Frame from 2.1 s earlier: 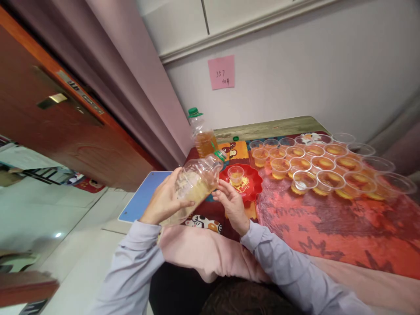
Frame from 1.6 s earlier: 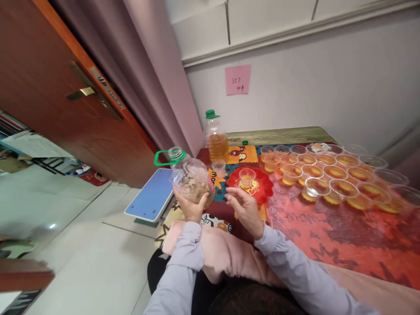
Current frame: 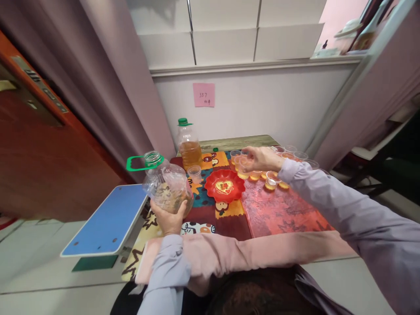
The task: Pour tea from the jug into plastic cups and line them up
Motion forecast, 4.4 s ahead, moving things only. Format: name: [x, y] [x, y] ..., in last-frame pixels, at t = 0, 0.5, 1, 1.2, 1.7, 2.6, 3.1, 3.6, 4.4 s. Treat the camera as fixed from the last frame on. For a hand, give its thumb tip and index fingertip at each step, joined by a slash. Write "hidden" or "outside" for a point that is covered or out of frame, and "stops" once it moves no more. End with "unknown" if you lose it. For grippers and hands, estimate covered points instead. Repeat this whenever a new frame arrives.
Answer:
clear open jug with green handle: [167, 186] [166, 185] [165, 185] [166, 186] [169, 187] [169, 186] [168, 186] [167, 185] [193, 186]
clear plastic cup: [242, 164] [257, 179] [257, 178] [259, 181] hidden hidden [261, 181] stops
clear plastic cup: [195, 173] [195, 173] [195, 173] [195, 173] [195, 173] [193, 174] [221, 178] [224, 180] [225, 179]
left hand: [185, 201]/[151, 196] [186, 200]/[151, 196] [185, 201]/[153, 196] [186, 202]/[153, 198] [186, 203]/[152, 199] [185, 203]/[154, 200] [186, 203]/[152, 198] [184, 195]/[155, 191] [186, 210]/[177, 181]
right hand: [244, 169]/[242, 151] [257, 181]/[257, 165] [255, 182]/[256, 166] [255, 182]/[256, 169] [213, 174]/[213, 169] [194, 173]/[196, 173] [225, 181]/[225, 183] [222, 182]/[224, 169] [213, 196]/[213, 183]

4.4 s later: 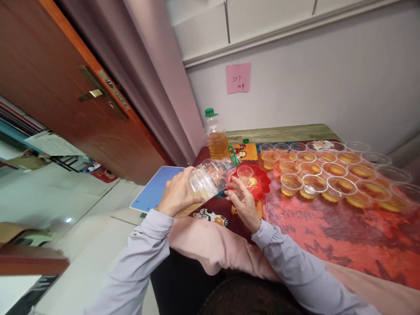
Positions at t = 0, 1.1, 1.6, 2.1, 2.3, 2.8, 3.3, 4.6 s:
left hand: [201, 199]/[196, 171] [200, 193]/[201, 163] [201, 190]/[202, 162] [201, 188]/[202, 160] [202, 187]/[202, 161] [202, 187]/[202, 160] stops

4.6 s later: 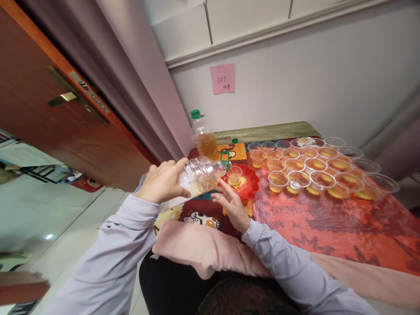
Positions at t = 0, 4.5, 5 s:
clear open jug with green handle: [199, 176] [174, 184] [174, 186]
clear plastic cup: [234, 175] [258, 166] [259, 169]
left hand: [188, 192]/[188, 161] [189, 198]/[158, 195] [190, 200]/[157, 194]
right hand: [215, 196]/[217, 178] [251, 172]/[254, 161] [239, 201]/[239, 203]

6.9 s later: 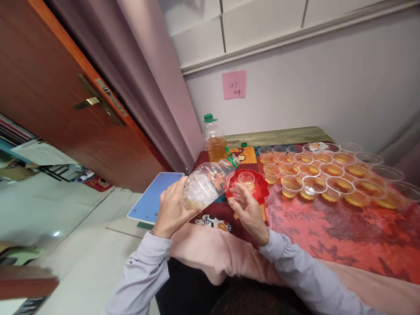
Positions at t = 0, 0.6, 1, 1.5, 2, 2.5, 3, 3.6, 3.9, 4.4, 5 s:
clear open jug with green handle: [205, 183] [209, 185] [209, 183] [209, 182] [208, 182] [207, 182] [206, 181] [205, 181] [205, 181] [205, 182] [181, 166]
left hand: [201, 206]/[189, 177] [195, 199]/[199, 171] [194, 196]/[201, 168] [195, 194]/[204, 164] [194, 194]/[202, 164] [193, 194]/[201, 164] [193, 194]/[201, 164] [192, 195]/[201, 164] [190, 194]/[201, 163] [191, 195]/[200, 164] [194, 179]/[172, 172]
right hand: [229, 200]/[233, 184] [227, 211]/[232, 186] [227, 209]/[232, 186] [228, 208]/[233, 185] [228, 208]/[232, 185] [227, 210]/[231, 186] [228, 211]/[231, 186] [227, 212]/[230, 187] [227, 212]/[230, 186] [227, 211]/[230, 186] [237, 203]/[237, 192]

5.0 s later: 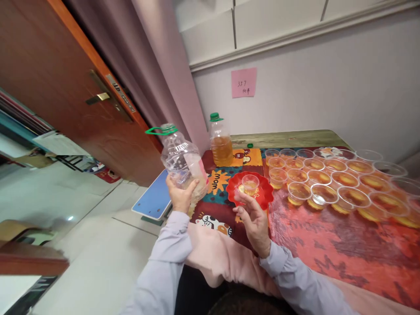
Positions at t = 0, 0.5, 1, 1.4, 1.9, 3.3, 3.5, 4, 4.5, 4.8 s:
clear open jug with green handle: [184, 164] [200, 167] [201, 167] [201, 167] [203, 167] stops
left hand: [196, 179]/[174, 171] [214, 182]/[189, 173] [217, 187]/[186, 174] [215, 187]/[192, 176] [214, 187]/[196, 175] [218, 188]/[188, 174] stops
right hand: [239, 208]/[239, 195] [212, 246]/[206, 242] [208, 247]/[208, 249] [206, 241]/[210, 248] [208, 238]/[209, 246] stops

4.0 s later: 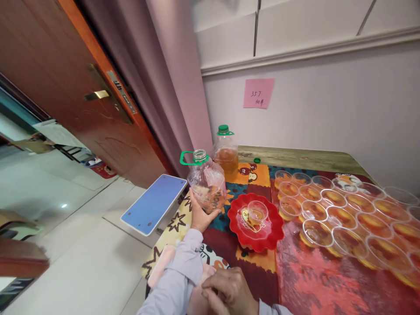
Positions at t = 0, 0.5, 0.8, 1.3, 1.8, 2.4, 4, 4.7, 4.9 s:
clear plastic cup: [257, 214] [257, 214] [257, 214] [257, 214] [256, 211] [272, 210] outside outside hidden
red scalloped plate: [256, 222] [256, 222] [256, 222] [256, 222] [256, 222] [256, 222] [257, 220] [302, 193] [338, 183]
left hand: [220, 210]/[191, 188] [220, 210]/[192, 188] [220, 210]/[191, 188] [216, 206]/[193, 185] [203, 226]/[190, 212] [217, 229]/[201, 209] [247, 224]/[237, 223] [233, 231]/[228, 223] [231, 234]/[227, 226]
right hand: [205, 290]/[203, 292] [206, 289]/[203, 293] [207, 287]/[203, 293] [217, 274]/[212, 280] [252, 217]/[259, 196] [266, 216]/[273, 194] [286, 258]/[288, 251] [322, 215]/[316, 208] [369, 206]/[359, 197]

